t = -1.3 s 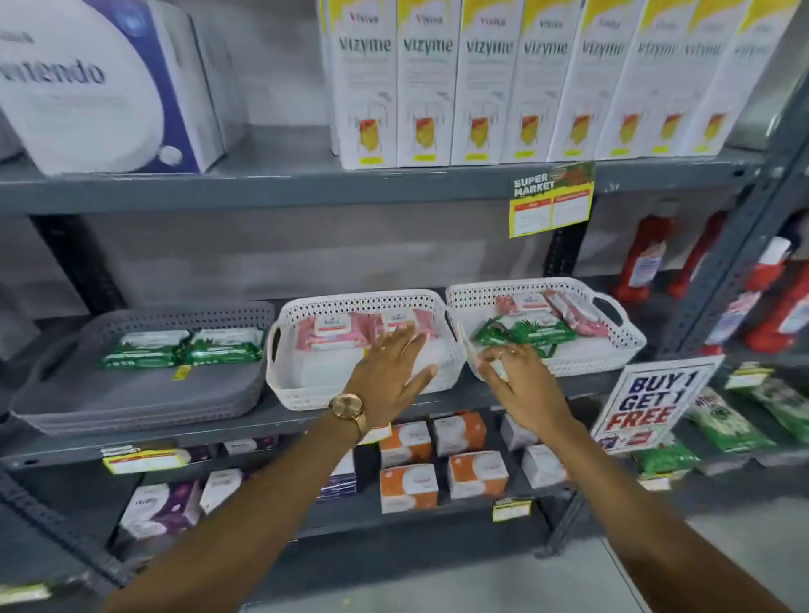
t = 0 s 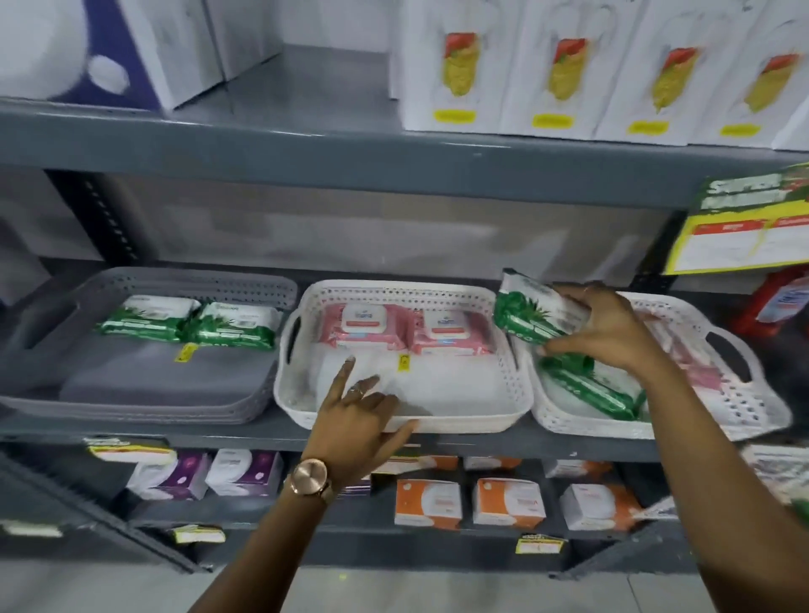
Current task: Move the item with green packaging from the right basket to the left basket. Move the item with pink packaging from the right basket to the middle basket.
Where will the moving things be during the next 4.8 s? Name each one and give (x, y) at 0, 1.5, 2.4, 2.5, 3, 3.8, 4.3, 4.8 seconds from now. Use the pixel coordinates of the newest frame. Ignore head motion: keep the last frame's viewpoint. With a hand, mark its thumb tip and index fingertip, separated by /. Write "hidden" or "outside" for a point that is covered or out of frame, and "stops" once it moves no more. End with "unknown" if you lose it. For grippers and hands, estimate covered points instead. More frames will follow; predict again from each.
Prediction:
green wipes pack: (540, 312) (214, 365) stops
green wipes pack: (594, 384) (594, 384) (564, 327) (518, 307) (171, 312) (116, 363) stops
left hand: (411, 421)/(387, 409) (448, 428)/(424, 422) (416, 400)/(403, 392) (372, 398)/(365, 381) (149, 393)/(140, 419) (227, 396)/(217, 400) (478, 417)/(458, 399) (532, 416)/(511, 411)
right hand: (540, 353)/(546, 290) (474, 325)/(489, 299) (545, 350)/(579, 326) (499, 335)/(530, 304) (143, 349)/(208, 299) (159, 320)/(191, 295) (453, 308)/(464, 296) (639, 332)/(667, 328)

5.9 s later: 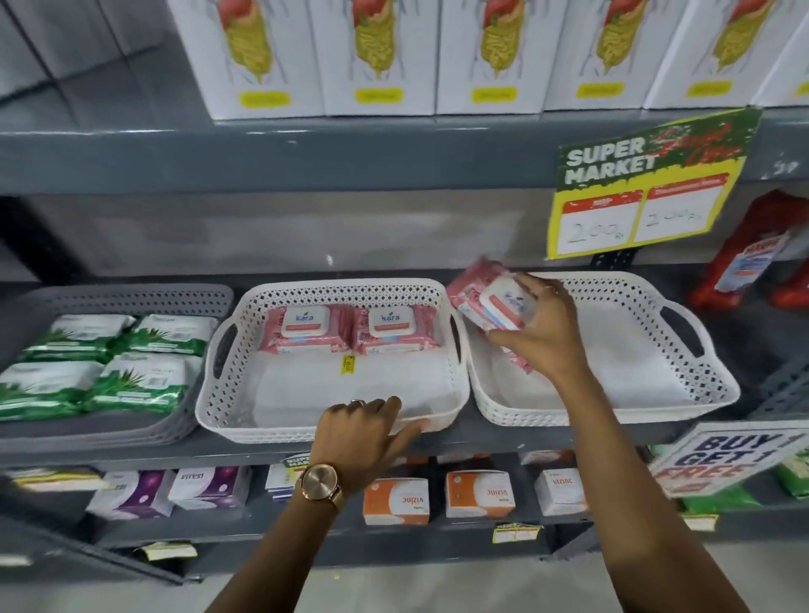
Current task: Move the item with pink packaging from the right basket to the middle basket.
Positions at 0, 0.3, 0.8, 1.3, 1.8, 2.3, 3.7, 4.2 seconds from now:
pink Kara wipes pack: (497, 308) (385, 338) (399, 374) stops
pink Kara wipes pack: (550, 318) (550, 318) (550, 318) (508, 316) (479, 282) (285, 360) (298, 386) (298, 386)
left hand: (422, 421)/(390, 418) (408, 423)/(376, 424) (410, 421)/(380, 424) (410, 421)/(380, 427) (405, 434)/(385, 411) (318, 425)/(311, 424) (330, 336)/(317, 301) (327, 337)/(318, 307)
right hand: (483, 336)/(512, 277) (393, 374)/(394, 309) (459, 320)/(479, 284) (499, 341)/(518, 308) (464, 299)/(506, 260) (290, 391)/(303, 314) (352, 336)/(379, 300) (360, 336)/(379, 304)

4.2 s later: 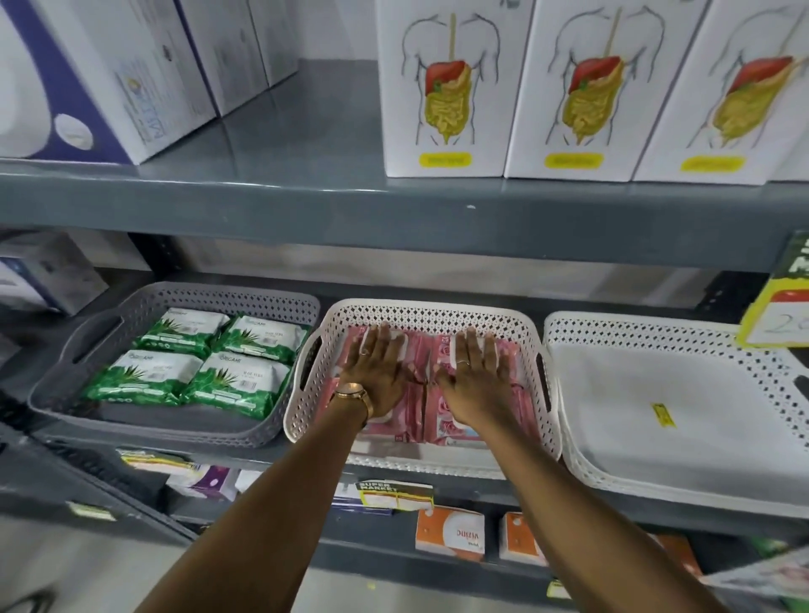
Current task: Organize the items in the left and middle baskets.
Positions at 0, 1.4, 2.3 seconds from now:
left hand: (407, 361)/(399, 328) (173, 330)/(176, 299) (197, 342)/(193, 307)
right hand: (440, 364)/(461, 331) (200, 342)/(237, 319) (218, 348)/(245, 316)

